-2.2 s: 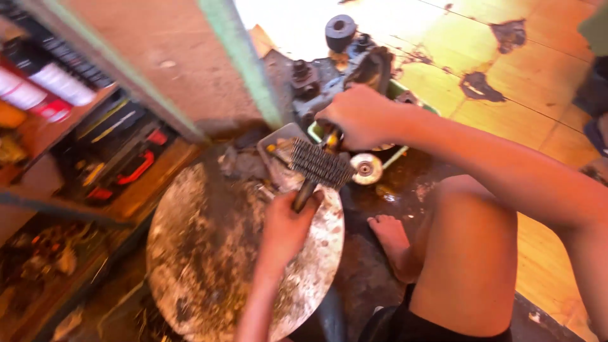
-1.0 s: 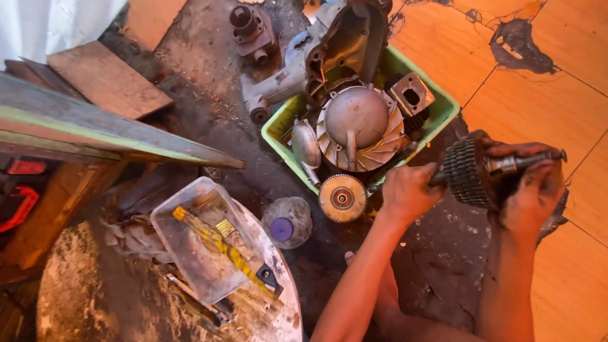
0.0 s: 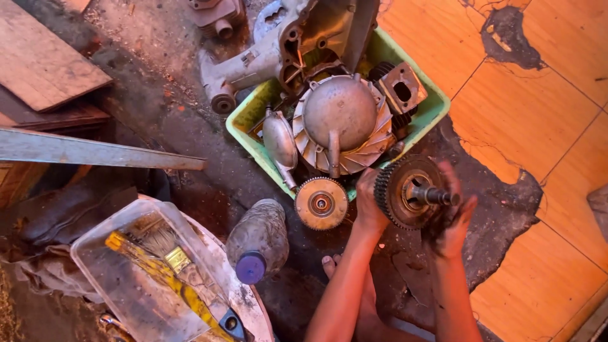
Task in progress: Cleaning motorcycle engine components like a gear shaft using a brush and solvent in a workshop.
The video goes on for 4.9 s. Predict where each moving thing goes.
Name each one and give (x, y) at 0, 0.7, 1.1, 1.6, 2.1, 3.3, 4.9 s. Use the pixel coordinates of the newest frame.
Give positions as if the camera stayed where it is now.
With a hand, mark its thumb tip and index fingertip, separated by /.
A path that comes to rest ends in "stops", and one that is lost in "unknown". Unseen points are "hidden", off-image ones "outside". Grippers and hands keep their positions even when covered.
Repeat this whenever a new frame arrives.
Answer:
metal gear shaft: (412, 192) (389, 208) (400, 197) (375, 195) (349, 202) (374, 195) hidden
left hand: (406, 179)/(396, 194) (387, 189)/(376, 193) (365, 208)/(366, 188) (360, 191)/(341, 179) (330, 195)/(324, 186) (359, 198)/(347, 191) outside
right hand: (430, 207)/(445, 179) (406, 173)/(398, 201) (420, 167)/(407, 195) (389, 165)/(394, 180) (361, 184)/(373, 184) (403, 164)/(390, 178) unknown

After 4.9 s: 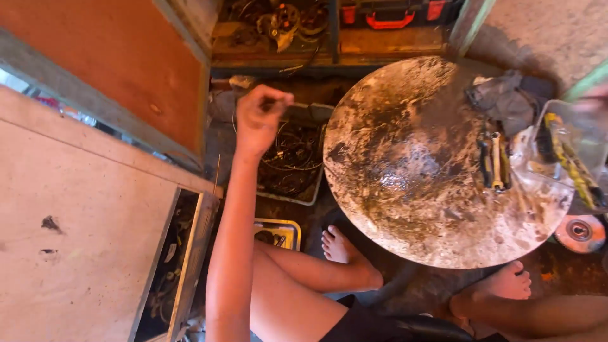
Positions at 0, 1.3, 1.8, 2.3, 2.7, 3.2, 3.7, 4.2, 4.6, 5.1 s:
left hand: (290, 98)/(295, 96) (249, 192)/(254, 196) (263, 193)/(263, 199) (285, 193)/(284, 187) (262, 197)/(259, 192) (284, 203)/(272, 193) (274, 192)/(269, 178) (284, 194)/(264, 179) (286, 191)/(273, 181) (270, 178)/(258, 167)

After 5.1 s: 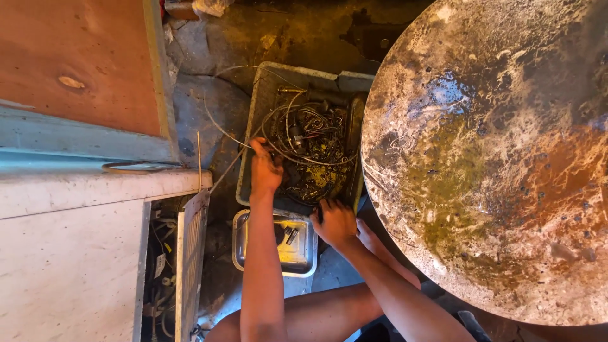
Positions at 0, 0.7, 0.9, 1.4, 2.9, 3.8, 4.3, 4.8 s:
hollow steel tube: hidden (263, 163) (263, 160) (376, 227) outside outside outside outside
grey plastic parts bin: (308, 140) (304, 143) (302, 149) (333, 171) stops
left hand: (280, 159)/(266, 144) (251, 159)/(228, 139) (248, 156)/(219, 133) (338, 200)/(312, 155) outside outside outside outside
right hand: (315, 214)/(322, 207) (311, 216)/(316, 204) (302, 208)/(311, 190) (394, 266)/(390, 252) outside outside outside outside

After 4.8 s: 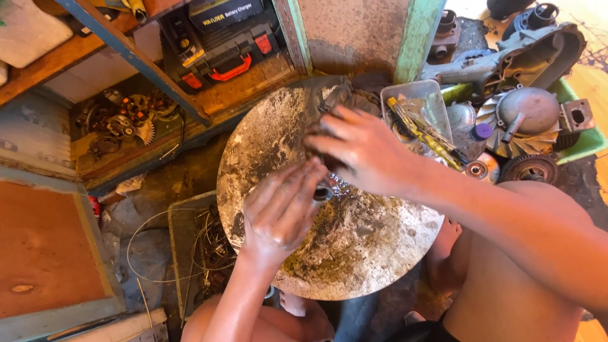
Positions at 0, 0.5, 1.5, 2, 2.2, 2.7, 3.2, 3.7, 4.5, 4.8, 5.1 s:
hollow steel tube: (322, 191) (265, 173) (273, 189) (276, 189) (273, 189) (268, 189) (267, 189) (273, 189) (275, 194) (283, 203) (280, 192)
paintbrush with black and blue handle: (432, 134) (432, 134) (432, 134) (426, 125) (429, 119) (402, 203) (430, 128) (421, 109) (298, 227) (299, 171) (300, 245)
yellow utility knife: (424, 133) (424, 133) (424, 133) (423, 127) (426, 118) (380, 152) (382, 159) stops
left hand: (327, 184)/(324, 169) (235, 153)/(248, 144) (267, 161)/(288, 160) (271, 160)/(287, 158) (268, 162)/(284, 158) (262, 157)/(278, 157) (260, 159)/(278, 161) (268, 160)/(285, 159) (245, 159)/(281, 168) (234, 180)/(266, 155) (242, 157)/(290, 170)
right hand: (331, 160)/(313, 145) (352, 145)/(344, 139) (434, 148)/(438, 134) (416, 139)/(427, 127) (427, 131)/(431, 117) (405, 163)/(378, 136) (439, 103)/(440, 98) (420, 100)/(420, 97) (319, 228)/(305, 222) (323, 166)/(318, 167) (327, 248)/(308, 239)

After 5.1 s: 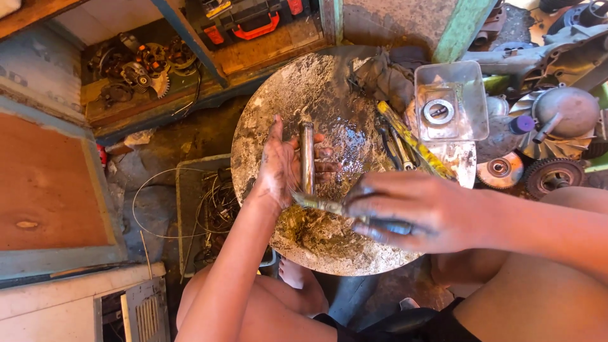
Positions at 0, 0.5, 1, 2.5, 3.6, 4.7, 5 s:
hollow steel tube: (308, 161) (306, 168) (308, 169) (295, 166) (296, 185) (295, 185) (295, 181)
paintbrush with black and blue handle: (350, 213) (348, 202) (369, 157) (352, 199) (361, 130) (359, 140) (353, 168)
left hand: (274, 119)/(322, 140) (298, 135)/(312, 141) (297, 132)/(317, 140) (296, 130)/(318, 145) (298, 128)/(333, 145) (297, 135)/(310, 164) (298, 143)/(315, 159)
right hand: (366, 222)/(350, 209) (363, 206)/(352, 202) (372, 160)/(368, 161) (361, 204)/(355, 194) (377, 112)/(371, 116) (372, 119)/(367, 119) (367, 148)/(363, 148)

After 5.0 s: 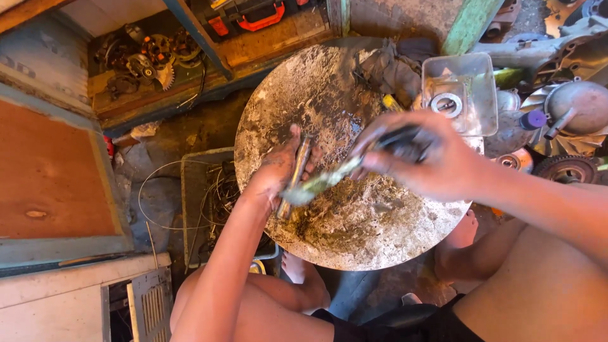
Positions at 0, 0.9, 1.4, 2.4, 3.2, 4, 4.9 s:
hollow steel tube: (295, 177) (294, 184) (289, 185) (292, 170) (295, 181) (291, 150) (292, 157)
paintbrush with black and blue handle: (351, 165) (366, 107) (360, 106) (333, 164) (357, 95) (370, 95) (361, 120)
left hand: (299, 139)/(315, 155) (299, 129)/(323, 147) (305, 130)/(316, 152) (287, 134)/(311, 142) (297, 140)/(319, 153) (307, 155)/(300, 167) (313, 162)/(322, 155)
right hand: (366, 145)/(362, 145) (379, 92)/(373, 92) (370, 89)/(367, 90) (346, 149)/(340, 148) (368, 87)/(365, 86) (391, 72)/(389, 75) (378, 102)/(373, 101)

